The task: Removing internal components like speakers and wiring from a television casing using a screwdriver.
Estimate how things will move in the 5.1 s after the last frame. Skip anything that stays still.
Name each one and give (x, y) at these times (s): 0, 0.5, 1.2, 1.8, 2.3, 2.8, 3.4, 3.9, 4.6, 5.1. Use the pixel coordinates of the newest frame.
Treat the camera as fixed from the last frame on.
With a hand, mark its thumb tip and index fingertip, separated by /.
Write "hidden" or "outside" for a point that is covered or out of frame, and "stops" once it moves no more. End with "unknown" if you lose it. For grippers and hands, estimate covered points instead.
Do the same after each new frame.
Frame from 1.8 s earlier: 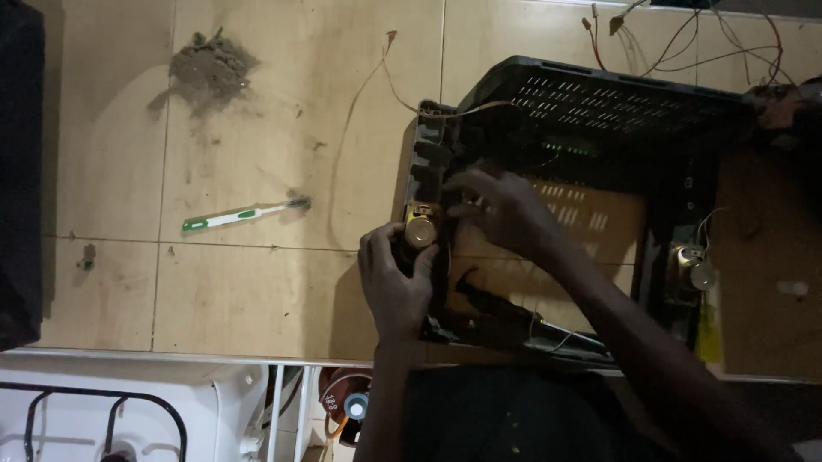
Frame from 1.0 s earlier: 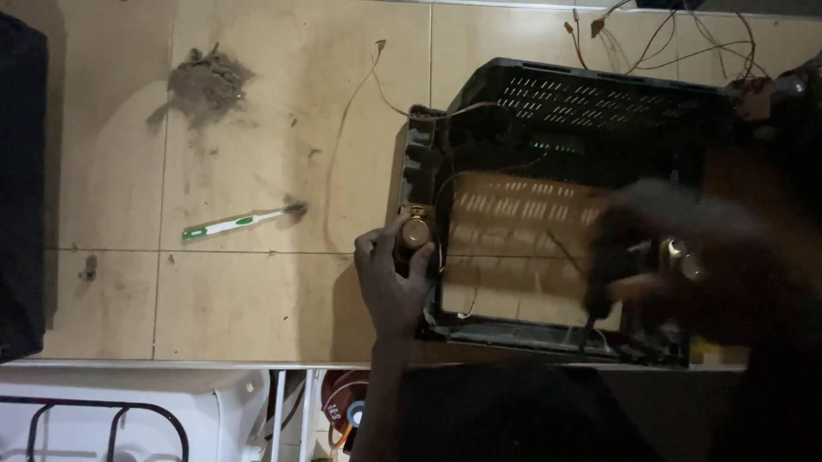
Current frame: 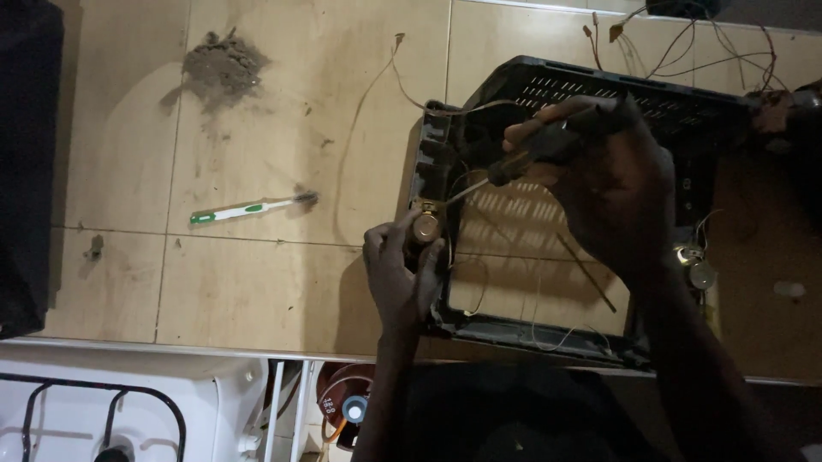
black and yellow screwdriver: (516, 164) (514, 165) (480, 168) (493, 178) (485, 182) (482, 191) (504, 157) (654, 183) (747, 232) (617, 195)
left hand: (438, 243)/(417, 211) (439, 242)/(417, 211) (439, 243)/(416, 210) (439, 244)/(414, 210) (438, 246)/(415, 212) (440, 244)/(416, 209) (439, 245)/(414, 210) (494, 277)/(485, 235) (504, 313)/(521, 297) (458, 230)/(449, 179)
right hand: (533, 154)/(549, 119) (526, 164)/(539, 122) (455, 179)/(472, 122) (489, 219)/(466, 179) (480, 206)/(452, 177) (484, 233)/(457, 202) (487, 179)/(506, 151) (715, 143)/(764, 88) (708, 239)/(751, 207) (562, 216)/(583, 170)

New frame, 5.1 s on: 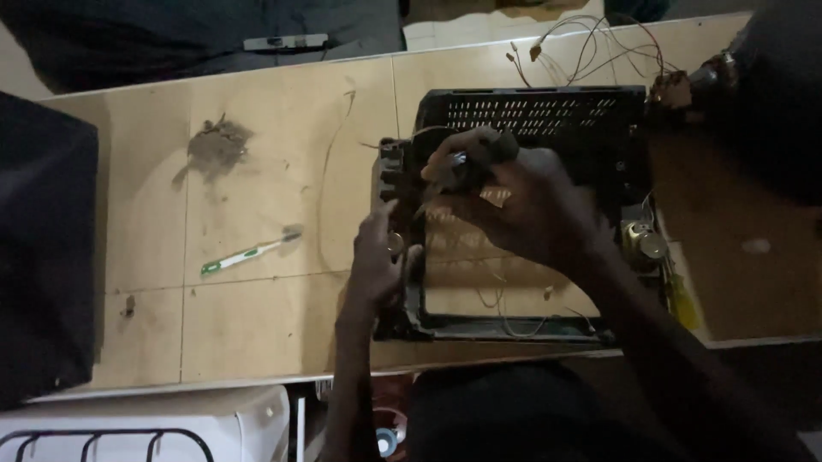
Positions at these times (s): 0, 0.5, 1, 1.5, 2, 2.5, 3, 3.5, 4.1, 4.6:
black and yellow screwdriver: (460, 177) (416, 166) (411, 167) (406, 170) (391, 188) (383, 167) (394, 165) (387, 163) (370, 168) (363, 174)
left hand: (415, 240)/(397, 197) (417, 252)/(387, 201) (419, 254)/(392, 207) (417, 250)/(390, 204) (408, 241)/(389, 195) (379, 192)/(397, 168) (408, 201)/(408, 163) (389, 193)/(399, 181) (364, 197)/(382, 169) (357, 188)/(382, 185)
right hand: (438, 202)/(435, 164) (402, 186)/(404, 156) (395, 184)/(398, 153) (401, 188)/(402, 149) (351, 187)/(393, 181) (385, 180)/(340, 140) (361, 208)/(405, 137) (362, 161)/(393, 149) (363, 194)/(347, 169) (358, 198)/(353, 139)

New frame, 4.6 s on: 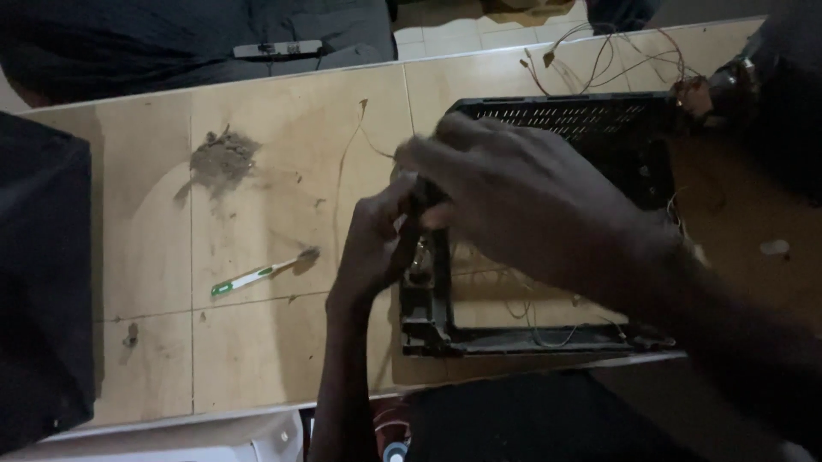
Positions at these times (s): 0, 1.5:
left hand: (423, 209)/(436, 202) (426, 225)/(449, 192)
right hand: (422, 219)/(416, 156) (426, 222)/(435, 195)

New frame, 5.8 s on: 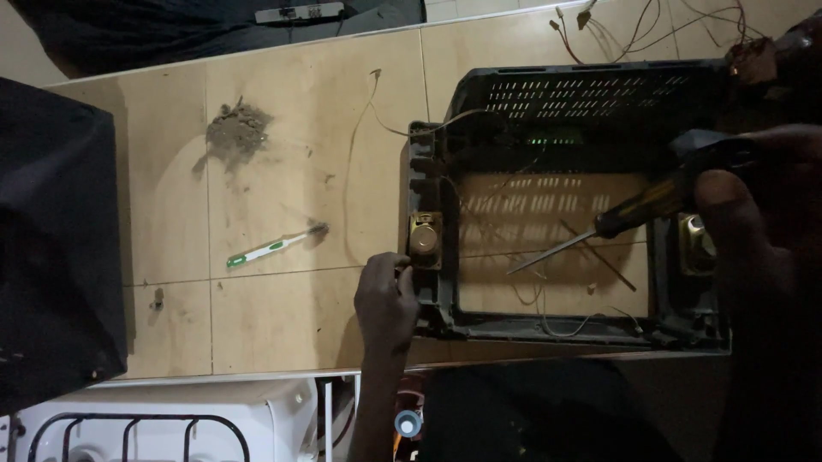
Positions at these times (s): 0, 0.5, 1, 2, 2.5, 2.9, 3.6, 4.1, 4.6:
black and yellow screwdriver: hidden hidden (584, 244) (459, 252) (455, 252) (445, 288) (443, 285) (453, 272) (436, 289)
left hand: (408, 268)/(406, 263) (413, 270)/(407, 264) (427, 283)/(423, 273) (426, 281)/(421, 273) (425, 283)/(421, 275) (423, 282)/(420, 273) (419, 282)/(419, 272) (428, 290)/(423, 276) (434, 290)/(424, 275)

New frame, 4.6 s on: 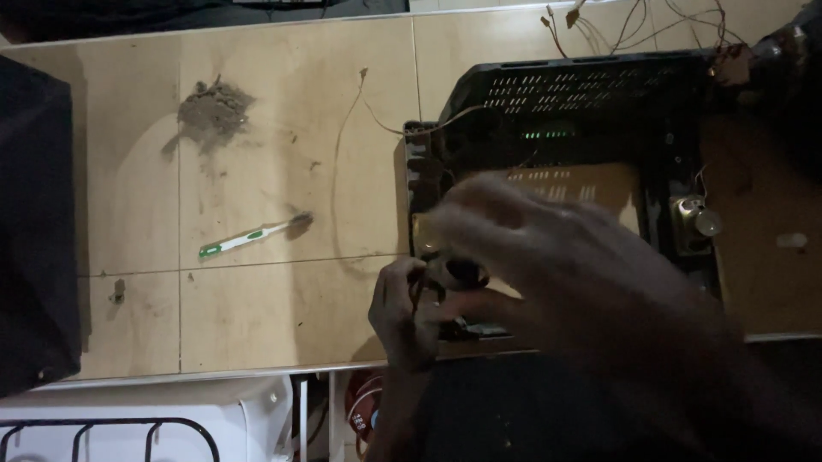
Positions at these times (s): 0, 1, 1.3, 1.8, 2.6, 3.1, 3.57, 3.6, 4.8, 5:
black and yellow screwdriver: (452, 271) (394, 258) (405, 257) (395, 267) (398, 257) (390, 247) (405, 258) (407, 259) (400, 259) (379, 258)
left hand: (432, 280)/(422, 265) (388, 266)/(399, 251) (422, 279)/(406, 236) (383, 281)/(412, 266) (406, 281)/(410, 232) (388, 269)/(407, 241) (385, 286)/(412, 264) (388, 284)/(415, 259) (401, 266)/(382, 219) (393, 275)/(411, 224)
right hand: (435, 307)/(444, 236) (404, 284)/(369, 254) (388, 279)/(409, 246) (410, 296)/(389, 273) (361, 284)/(408, 236) (396, 268)/(407, 249) (355, 289)/(443, 259) (356, 286)/(440, 259) (348, 311)/(419, 251) (421, 301)/(352, 272)

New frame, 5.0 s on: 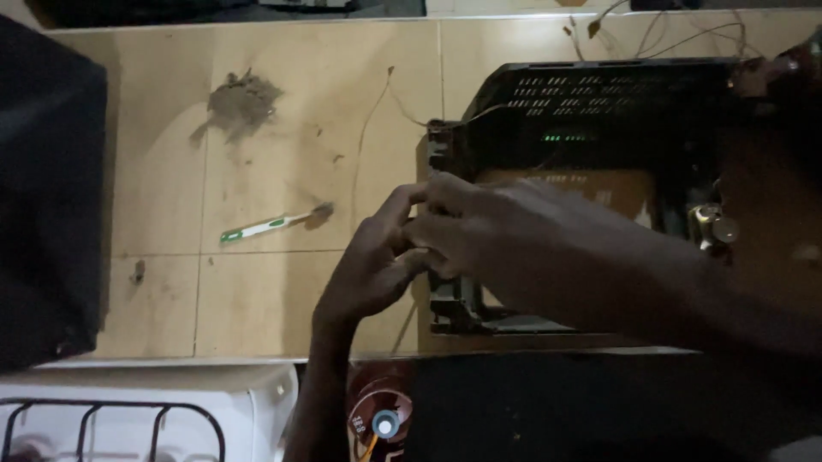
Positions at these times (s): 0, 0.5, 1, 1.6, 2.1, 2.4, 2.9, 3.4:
black and yellow screwdriver: (425, 234) (445, 224) (437, 237) (428, 251) (422, 242) (420, 231) (420, 253) (440, 254)
left hand: (440, 249)/(452, 206) (444, 239)/(428, 211) (440, 276)/(457, 234) (420, 263)/(426, 254) (433, 243)/(430, 231) (416, 235)/(424, 229) (381, 277)/(432, 260) (431, 258)/(443, 250)
right hand: (466, 276)/(400, 244) (392, 235)/(477, 241) (435, 265)/(448, 231) (441, 261)/(428, 254) (378, 251)/(452, 246) (425, 269)/(435, 203) (449, 268)/(414, 244) (404, 273)/(461, 238)

